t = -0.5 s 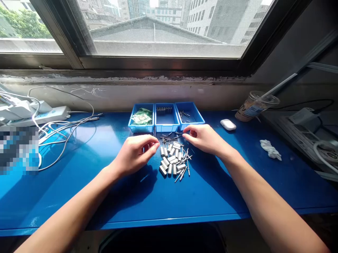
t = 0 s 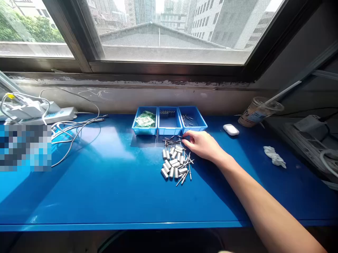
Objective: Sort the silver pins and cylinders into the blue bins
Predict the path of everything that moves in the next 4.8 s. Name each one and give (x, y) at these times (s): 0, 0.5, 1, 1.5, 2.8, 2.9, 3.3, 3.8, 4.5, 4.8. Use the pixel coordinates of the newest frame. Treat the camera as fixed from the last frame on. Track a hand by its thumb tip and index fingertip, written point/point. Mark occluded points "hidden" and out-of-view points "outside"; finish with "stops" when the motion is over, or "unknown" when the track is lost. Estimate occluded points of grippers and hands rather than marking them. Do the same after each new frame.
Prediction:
thin silver pin: hidden hidden (183, 143) (185, 134) (190, 123) (189, 124) (188, 126) hidden hidden hidden
right hand: (184, 140)/(183, 140) (186, 141)/(184, 141) (188, 144)/(187, 143) (187, 136)/(187, 137) (191, 124)/(190, 122) (190, 125)/(190, 122) (190, 124)/(190, 122) (180, 140)/(179, 138) (174, 149)/(177, 147) (175, 149)/(178, 147)

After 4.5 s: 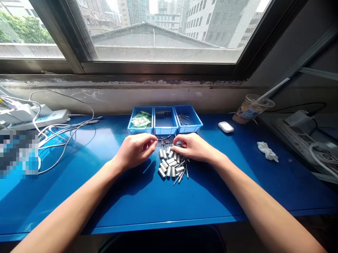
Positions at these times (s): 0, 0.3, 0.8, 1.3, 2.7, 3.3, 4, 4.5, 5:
short silver cylinder: (174, 148) (174, 148) (176, 147) (176, 146) (177, 139) (166, 114) (167, 112) (166, 112) hidden
right hand: (171, 149)/(174, 147) (171, 148)/(175, 147) (175, 147)/(180, 147) (174, 148)/(175, 146) (179, 142)/(177, 138) (167, 116)/(165, 116) (170, 114)/(168, 115) (169, 113)/(167, 113) (167, 113)/(165, 112)

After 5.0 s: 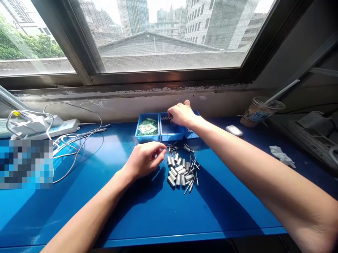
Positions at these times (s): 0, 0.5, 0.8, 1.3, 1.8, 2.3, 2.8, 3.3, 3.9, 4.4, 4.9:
right hand: (173, 119)/(171, 118) (181, 145)/(181, 141) (183, 147)/(178, 144) (182, 148)/(180, 146) (181, 150)/(176, 145) (180, 151)/(175, 145) (183, 149)/(174, 144) (179, 149)/(170, 147) (172, 147)/(171, 144) (171, 154)/(164, 151) (176, 144)/(171, 138)

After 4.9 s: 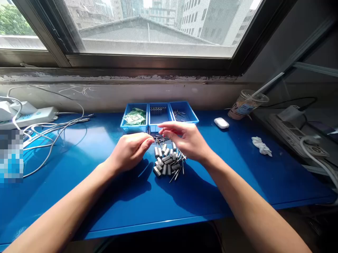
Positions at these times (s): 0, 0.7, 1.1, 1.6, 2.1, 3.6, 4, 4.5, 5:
thin silver pin: (160, 133) (191, 128) hidden hidden hidden hidden hidden hidden hidden
thin silver pin: hidden hidden hidden hidden (178, 145) (174, 136) (183, 125) (185, 115) (185, 117)
right hand: (162, 133)/(157, 127) (188, 117)/(198, 125) (183, 134)/(183, 135) (182, 142)/(181, 143) (180, 143)/(183, 144) (175, 138)/(179, 138) (177, 128)/(184, 128) (183, 118)/(183, 117) (187, 116)/(190, 117)

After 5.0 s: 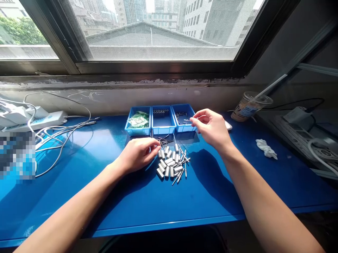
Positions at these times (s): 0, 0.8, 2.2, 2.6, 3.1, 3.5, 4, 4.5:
short silver cylinder: (177, 148) (176, 147) (169, 111) (165, 112) (166, 114) (166, 111) (165, 111) hidden
right hand: (189, 119)/(192, 120) (176, 149)/(174, 146) (171, 113)/(169, 113) (167, 114)/(166, 113) (170, 115)/(168, 115) (170, 113)/(167, 115) (169, 111)/(166, 112) (234, 100)/(265, 88)

